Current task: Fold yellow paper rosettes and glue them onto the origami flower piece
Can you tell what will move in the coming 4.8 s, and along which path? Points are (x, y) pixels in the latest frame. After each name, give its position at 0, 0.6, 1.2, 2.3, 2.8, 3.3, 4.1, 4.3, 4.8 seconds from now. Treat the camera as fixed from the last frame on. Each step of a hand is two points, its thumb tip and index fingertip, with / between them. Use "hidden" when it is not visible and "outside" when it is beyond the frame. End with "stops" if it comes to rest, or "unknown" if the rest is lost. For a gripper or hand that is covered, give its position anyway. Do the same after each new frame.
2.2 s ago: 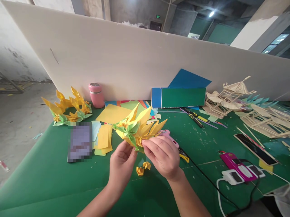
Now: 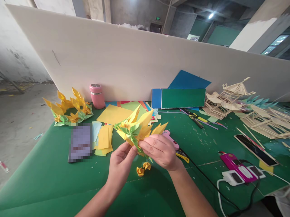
yellow and green origami crown: (139, 130) (139, 130) (140, 130) (136, 128) (122, 122) (115, 123) (133, 121) (133, 123) (133, 124)
pink hot glue gun: (170, 137) (170, 137) (170, 137) (170, 137) (164, 136) (165, 136) (176, 124) (172, 128) (159, 133)
left hand: (141, 146)/(142, 141) (142, 146)/(143, 143) (143, 147)/(143, 144) (134, 140)/(134, 136) (135, 141)/(118, 123) (129, 134)/(124, 127) (132, 130)/(129, 122) (131, 131)/(128, 124) (135, 136)/(128, 123)
right hand: (142, 146)/(138, 145) (144, 146)/(139, 146) (143, 147)/(139, 146) (149, 142)/(140, 138) (168, 135)/(170, 133) (168, 140)/(166, 142) (177, 130)/(169, 131) (170, 136)/(163, 137) (157, 142)/(151, 143)

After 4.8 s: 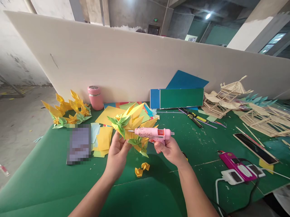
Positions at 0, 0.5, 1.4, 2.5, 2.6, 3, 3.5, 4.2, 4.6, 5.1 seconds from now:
yellow and green origami crown: (130, 125) (130, 126) (129, 126) (120, 123) (120, 123) (120, 124) (120, 124) (127, 125) stops
pink hot glue gun: (155, 134) (155, 133) (156, 131) (161, 132) (160, 133) (169, 143) stops
yellow paper rosette: (139, 172) (139, 172) (139, 172) (139, 172) (139, 172) (139, 172) (139, 173) (133, 136) (129, 138) (128, 137)
left hand: (132, 137)/(125, 124) (132, 137)/(129, 129) (132, 136)/(131, 130) (119, 131)/(117, 126) (120, 131)/(118, 127) (120, 131)/(118, 134) (120, 131)/(119, 131) (130, 139)/(126, 132) (133, 140)/(127, 132) (131, 141)/(128, 133)
right hand: (154, 142)/(149, 143) (155, 140)/(157, 149) (156, 138)/(156, 145) (162, 131)/(168, 137) (162, 133)/(167, 137) (156, 138)/(159, 143) (140, 168)/(138, 171) (139, 134)/(139, 137) (137, 134)/(137, 139) (137, 134)/(136, 138)

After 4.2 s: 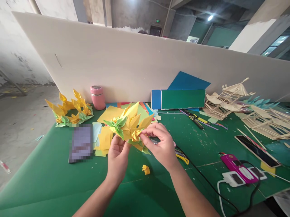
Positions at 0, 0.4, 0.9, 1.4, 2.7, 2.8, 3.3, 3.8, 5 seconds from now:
right hand: (142, 133)/(141, 137) (139, 134)/(139, 138) (139, 133)/(138, 137) (136, 133)/(136, 138) (135, 132)/(135, 136) (135, 132)/(135, 136) (135, 131)/(135, 138) stops

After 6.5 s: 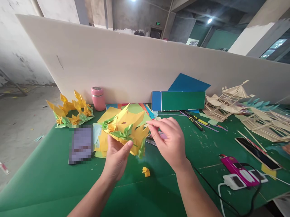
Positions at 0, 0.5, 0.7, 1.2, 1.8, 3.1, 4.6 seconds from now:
pink hot glue gun: (162, 136) (162, 136) (162, 136) (164, 137) hidden (155, 139) (174, 130)
yellow paper rosette: (135, 146) (144, 150) (139, 146) (141, 148) (135, 144) hidden (140, 143)
left hand: (130, 138)/(120, 123) (127, 136)/(119, 139) (120, 130)/(119, 128) (127, 140)/(125, 129) (122, 137)/(119, 132) (132, 141)/(129, 132) (131, 140)/(127, 132)
right hand: (152, 126)/(146, 126) (154, 139)/(157, 144) (159, 139)/(161, 144) (166, 148)/(172, 148) unknown

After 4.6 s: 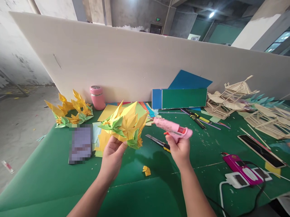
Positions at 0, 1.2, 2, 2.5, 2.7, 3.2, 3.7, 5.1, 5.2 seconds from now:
pink hot glue gun: (173, 128) (165, 138) stops
yellow paper rosette: (146, 171) (146, 171) (145, 140) (133, 129) (131, 130) (130, 134) (129, 136) (125, 138) (125, 138)
left hand: (129, 139)/(126, 131) (126, 138)/(122, 133) (131, 141)/(127, 133) (131, 142)/(127, 135) (131, 143)/(128, 136) (132, 144)/(128, 136) (133, 144)/(130, 135) (130, 143)/(127, 136) (130, 144)/(127, 135)
right hand: (167, 134)/(170, 130) (154, 147)/(153, 150) (148, 145)/(149, 141) (138, 133)/(136, 133) (138, 134)/(132, 135) (137, 132)/(130, 129) (134, 132)/(129, 132) (133, 132)/(130, 138) (133, 132)/(130, 138)

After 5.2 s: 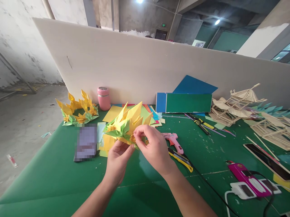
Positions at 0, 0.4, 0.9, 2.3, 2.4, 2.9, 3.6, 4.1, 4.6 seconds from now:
yellow paper rosette: hidden hidden hidden hidden hidden (149, 143) (145, 136) (151, 140) (152, 142)
yellow paper rosette: (132, 139) (132, 139) (131, 139) (131, 140) (130, 140) (131, 137) (124, 129) (130, 133) (132, 137)
left hand: (137, 144)/(133, 136) (136, 145)/(133, 139) (136, 144)/(131, 137) (135, 146)/(130, 140) (135, 145)/(130, 140) (134, 141)/(130, 134) (125, 135)/(120, 127) (132, 138)/(127, 132) (135, 141)/(130, 131)
right hand: (140, 133)/(137, 139) (139, 134)/(136, 142) (139, 134)/(135, 142) (138, 135)/(134, 143) (138, 135)/(133, 142) (162, 125)/(156, 123) (176, 146)/(173, 140) (180, 145)/(179, 145) (176, 143)/(178, 139)

